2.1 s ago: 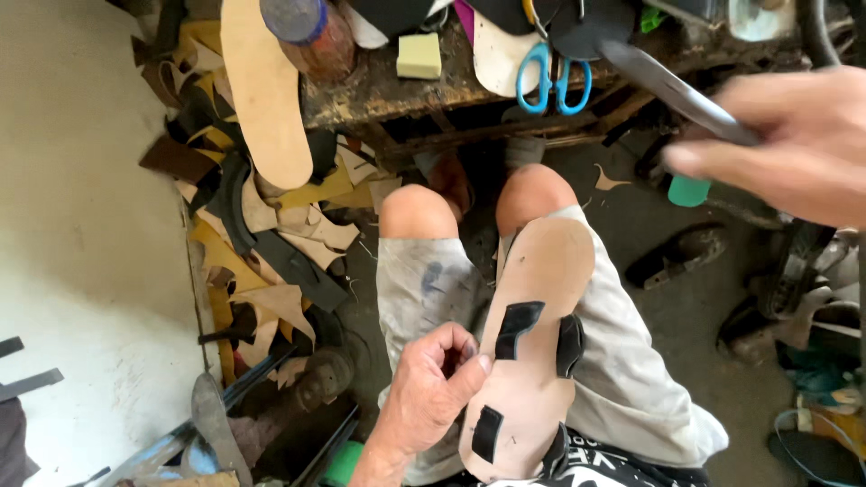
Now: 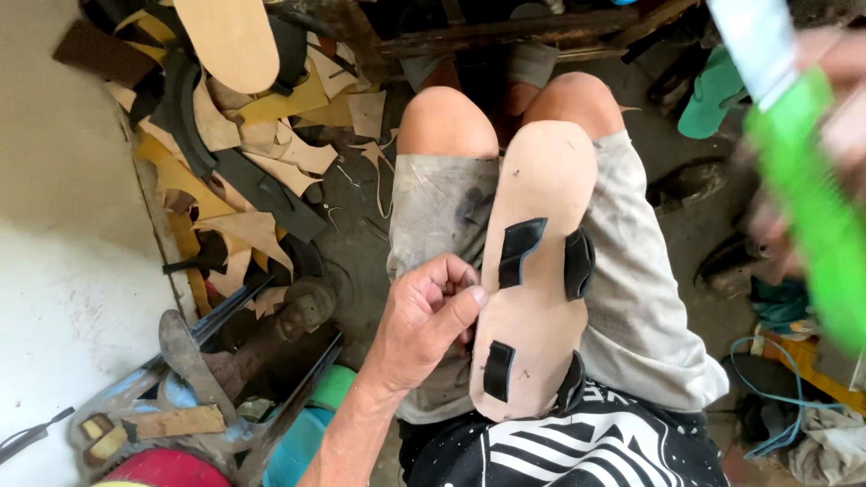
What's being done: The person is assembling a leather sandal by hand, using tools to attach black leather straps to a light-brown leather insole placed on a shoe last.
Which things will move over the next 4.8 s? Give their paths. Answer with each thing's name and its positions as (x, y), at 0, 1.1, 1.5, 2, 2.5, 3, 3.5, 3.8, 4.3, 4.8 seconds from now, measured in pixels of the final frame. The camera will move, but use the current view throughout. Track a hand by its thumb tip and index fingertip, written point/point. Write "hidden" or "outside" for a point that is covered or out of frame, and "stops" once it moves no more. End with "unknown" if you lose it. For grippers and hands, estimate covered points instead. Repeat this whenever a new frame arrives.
tan sandal with black straps on a shoe last: (534, 271) (554, 276) (553, 275) (553, 273) (555, 271) (551, 268) (551, 266) (546, 262) stops
green utility knife: (805, 176) (663, 362) (664, 368) (657, 368) (647, 369) (639, 358) (640, 348) (629, 338) stops
left hand: (484, 290)/(476, 301) (514, 297)/(503, 308) (516, 299)/(503, 309) (513, 300)/(503, 309) (512, 299)/(502, 309) (509, 301)/(497, 311) (504, 302)/(493, 318) stops
right hand: (760, 206)/(714, 113) (636, 385)/(612, 298) (641, 380)/(610, 300) (650, 393)/(616, 305) (641, 389)/(603, 307) (632, 377)/(584, 302) (627, 372)/(576, 303) (600, 359)/(543, 296) (596, 355)/(536, 300) (595, 354)/(536, 298)

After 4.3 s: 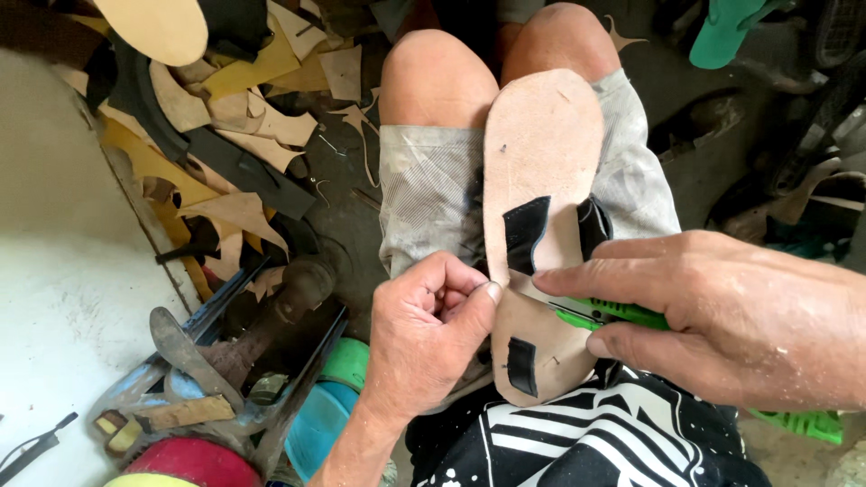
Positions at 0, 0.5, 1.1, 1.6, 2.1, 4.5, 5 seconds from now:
tan sandal with black straps on a shoe last: (543, 238) (542, 233) (542, 231) (541, 232) (544, 228) (536, 248) (589, 221)
green utility knife: (636, 322) (638, 317) (641, 321) (629, 320) (648, 314) outside hidden
left hand: (490, 288)/(483, 307) (489, 283)/(480, 303) (488, 283)/(478, 301) (489, 282)/(480, 301) (492, 282)/(482, 296) (513, 305)/(464, 246) (609, 337)/(570, 241)
right hand: (602, 341)/(531, 280) (601, 338)/(532, 277) (607, 344)/(544, 285) (584, 337)/(525, 282) (614, 336)/(550, 282) outside unknown

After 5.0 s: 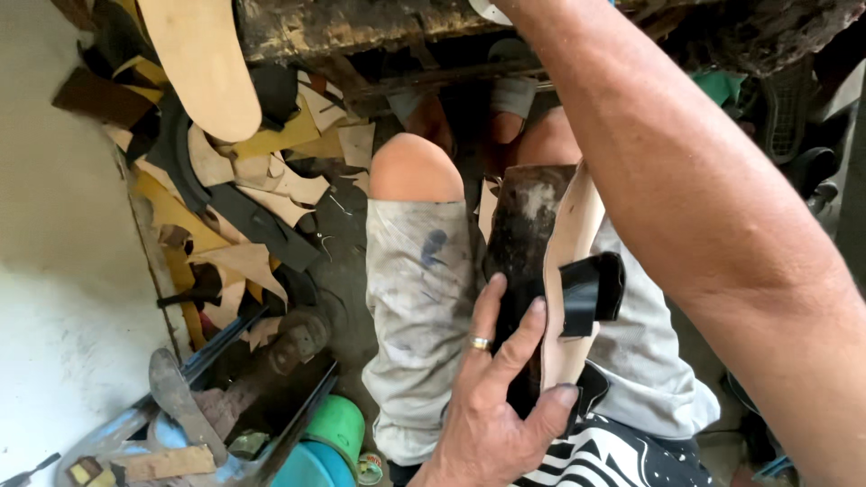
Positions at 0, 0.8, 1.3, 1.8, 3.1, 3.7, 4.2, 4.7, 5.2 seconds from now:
tan sandal with black straps on a shoe last: (552, 291) (539, 308) (538, 308) (549, 328) (531, 313) (530, 311) (538, 316) (618, 267) (533, 308)
metal lasting pliers: hidden (672, 358) (620, 353) (598, 362) (565, 339) (594, 355) (612, 363) (648, 407) (754, 180)
left hand: (569, 389)/(537, 307) (521, 383)/(489, 295) (523, 384)/(490, 298) (520, 372)/(501, 268) (491, 274)/(505, 221) (494, 279)/(479, 226) (528, 342)/(470, 262) (545, 358)/(573, 207) (538, 362)/(484, 258)

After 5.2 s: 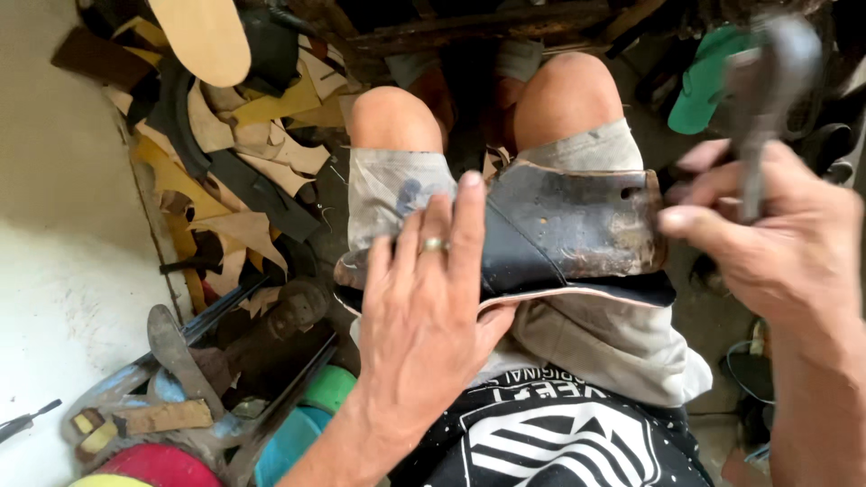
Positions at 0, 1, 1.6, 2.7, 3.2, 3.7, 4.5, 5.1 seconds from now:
tan sandal with black straps on a shoe last: (521, 243) (508, 308) (511, 309) (510, 277) (529, 261) (524, 269) (514, 244) (522, 259)
metal lasting pliers: (760, 115) (681, 241) (691, 229) (665, 248) (637, 215) (611, 212) (543, 222) (577, 199)
left hand: (526, 305)/(470, 182) (422, 362)/(375, 290) (369, 333)/(359, 303) (485, 69)/(501, 110) (515, 58)/(565, 100) (537, 99)/(580, 95) (480, 119)/(507, 72) (495, 126)/(530, 104)
right hand: (667, 218)/(701, 207) (626, 333)/(676, 309) (637, 330)/(695, 307) (640, 290)/(650, 295) (653, 269)/(616, 241) (636, 268)/(676, 259) (550, 260)/(579, 249) (600, 263)/(609, 273)

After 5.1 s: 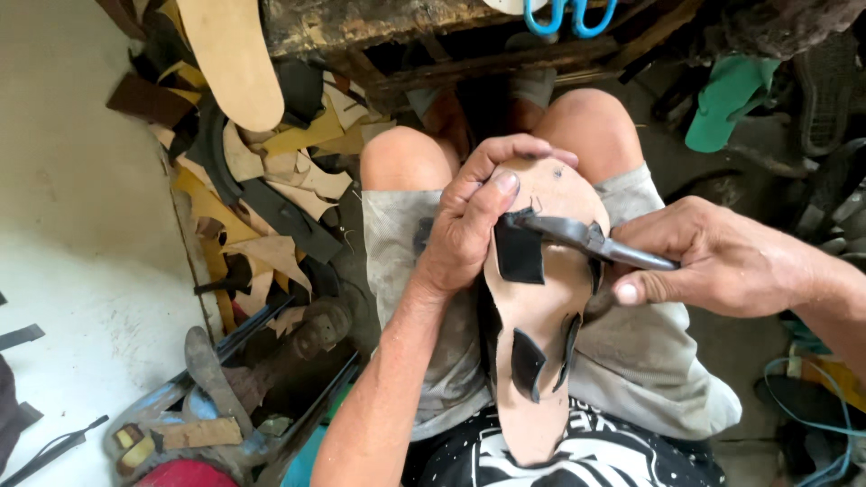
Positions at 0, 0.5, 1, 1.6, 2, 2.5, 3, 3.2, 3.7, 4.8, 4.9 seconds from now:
tan sandal with black straps on a shoe last: (539, 300) (544, 327) (553, 309) (555, 271) (570, 293) (587, 314) (590, 319) (587, 317) (577, 292) (621, 313) (627, 326)
metal lasting pliers: (590, 239) (623, 299) (613, 272) (613, 247) (633, 291) (654, 317) (682, 265) (668, 246) (641, 247) (729, 295) (743, 311)
left hand: (510, 180)/(542, 159) (529, 196)/(562, 162) (558, 285)/(525, 160) (551, 253)/(535, 146) (573, 267)/(562, 161) (596, 290)/(579, 173) (608, 300)/(582, 173) (586, 289)/(574, 174) (566, 282)/(587, 186) (630, 319)/(615, 221) (637, 344)/(633, 244)
right hand: (614, 303)/(624, 310) (656, 355)/(625, 319) (630, 320)/(669, 317) (645, 285)/(670, 299) (646, 347)/(679, 358) (657, 369)/(669, 385) (701, 316)/(683, 313) (681, 299)/(711, 317) (648, 291)/(662, 285) (715, 346)/(737, 357) (715, 357)/(741, 366)

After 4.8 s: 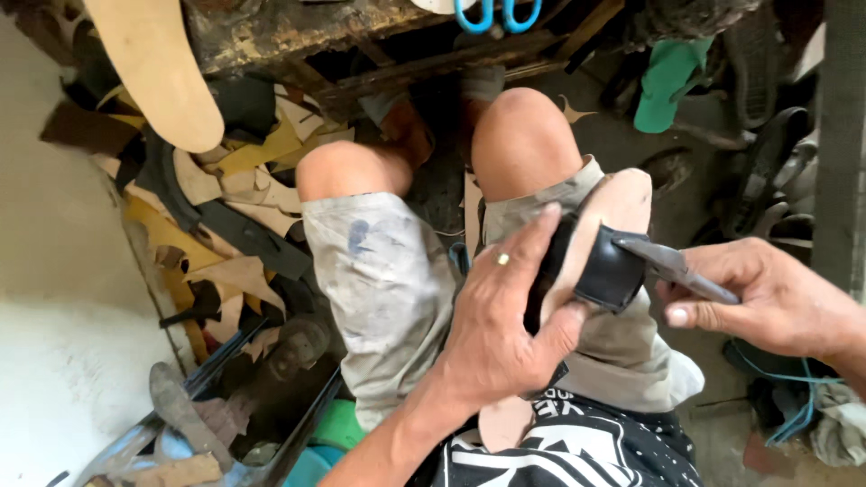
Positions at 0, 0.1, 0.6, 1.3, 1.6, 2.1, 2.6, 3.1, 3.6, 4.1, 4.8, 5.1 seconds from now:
tan sandal with black straps on a shoe last: (566, 298) (574, 309) (595, 304) (608, 302) (604, 289) (565, 292) (517, 267) (497, 260) (477, 259) (469, 259) (463, 258) (468, 251)
metal lasting pliers: (674, 268) (689, 282) (726, 305) (705, 291) (690, 276) (664, 274) (613, 351) (583, 327) (529, 320) (513, 325) (536, 328) (566, 317)
left hand: (576, 302)/(550, 208) (586, 326)/(570, 229) (654, 344)/(666, 318) (627, 342)/(595, 248) (599, 309)/(576, 231) (572, 291)/(552, 226) (488, 241)/(480, 241) (470, 240)/(462, 227) (470, 226)/(402, 183) (451, 193)/(392, 174) (445, 204)/(378, 180) (519, 345)/(408, 246)
right hand: (665, 318)/(687, 326) (668, 328)/(692, 334) (673, 304)/(688, 313) (667, 293)/(698, 318) (661, 290)/(696, 322) (648, 312)/(645, 326) (625, 398)/(598, 382) (610, 370)/(610, 339) (545, 364)/(573, 364) (534, 373)/(557, 372) (562, 372)/(581, 369) (584, 360)/(603, 372)

